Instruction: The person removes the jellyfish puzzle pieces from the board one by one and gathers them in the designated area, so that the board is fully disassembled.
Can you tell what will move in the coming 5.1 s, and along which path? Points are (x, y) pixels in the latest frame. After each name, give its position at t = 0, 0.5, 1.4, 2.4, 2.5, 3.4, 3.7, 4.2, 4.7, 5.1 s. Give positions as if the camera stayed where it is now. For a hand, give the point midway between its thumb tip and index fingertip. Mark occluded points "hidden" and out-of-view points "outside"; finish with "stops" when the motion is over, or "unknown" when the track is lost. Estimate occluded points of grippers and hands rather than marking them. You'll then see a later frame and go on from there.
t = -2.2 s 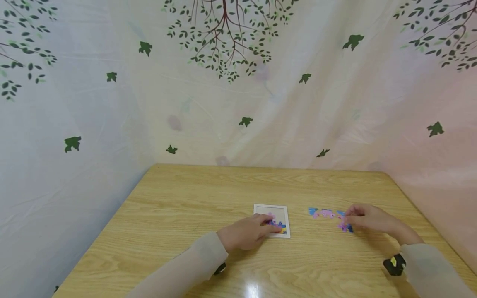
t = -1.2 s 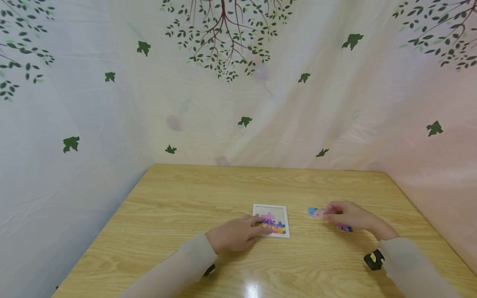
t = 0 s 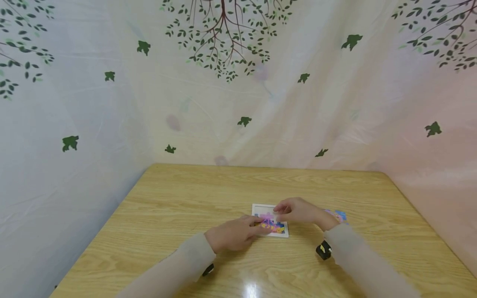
pink and purple puzzle piece: (269, 219) (269, 219) (269, 219) (269, 216) (269, 216) (302, 217) (316, 218) (329, 223) stops
right hand: (276, 215) (271, 218) (271, 218) (271, 213) (271, 213) (302, 213) (317, 213) (328, 219) stops

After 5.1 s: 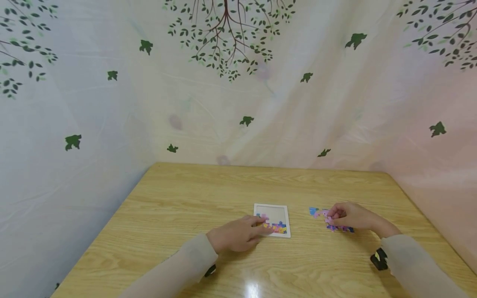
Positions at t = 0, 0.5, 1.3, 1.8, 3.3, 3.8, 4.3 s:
right hand: (330, 221) (329, 221) (320, 218) (304, 216) (265, 218) stops

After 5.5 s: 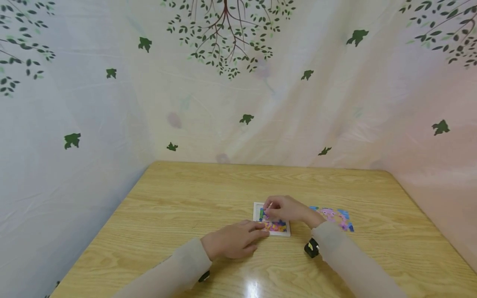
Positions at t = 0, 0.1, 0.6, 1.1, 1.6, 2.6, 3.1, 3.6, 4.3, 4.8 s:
green and purple puzzle piece: (265, 214) (267, 212) (289, 210) (309, 216) (315, 221) (315, 221) (315, 221) hidden hidden hidden
right hand: (266, 211) (268, 210) (291, 208) (309, 214) (316, 220) (315, 220) (315, 219) (301, 220) (283, 224) (282, 226)

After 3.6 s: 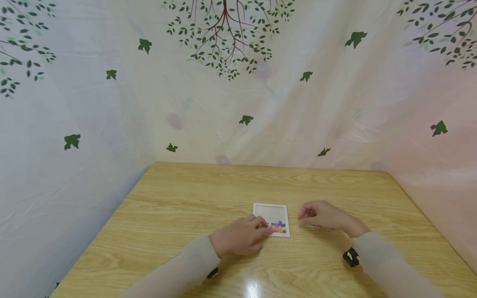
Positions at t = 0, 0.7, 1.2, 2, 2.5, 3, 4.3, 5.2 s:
blue and orange corner puzzle piece: (281, 227) (281, 227) (281, 227) (281, 228) (281, 227) (281, 226) (347, 234) (351, 238)
right hand: (300, 221) (282, 225) (281, 227) (282, 227) (282, 226) (282, 224) (346, 231) (349, 236)

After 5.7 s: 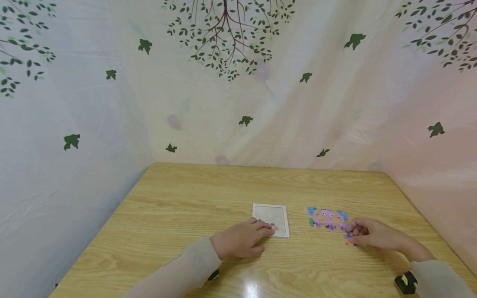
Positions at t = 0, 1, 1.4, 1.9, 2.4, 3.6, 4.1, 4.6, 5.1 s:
left hand: (270, 237) (270, 237) (270, 237) (270, 237) (270, 238) (259, 238) stops
right hand: (348, 236) (336, 224) (314, 221) (290, 222) (280, 225) (275, 227) stops

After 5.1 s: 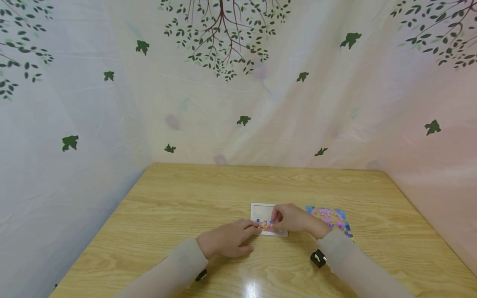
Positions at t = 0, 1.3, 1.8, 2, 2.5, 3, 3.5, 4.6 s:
pink and orange puzzle piece: (268, 226) (293, 226) (322, 230) (327, 232) (330, 235) (331, 235) (333, 236) (334, 236)
right hand: (273, 226) (295, 226) (323, 227) (329, 229) (331, 233) (332, 233) (332, 233) (327, 229)

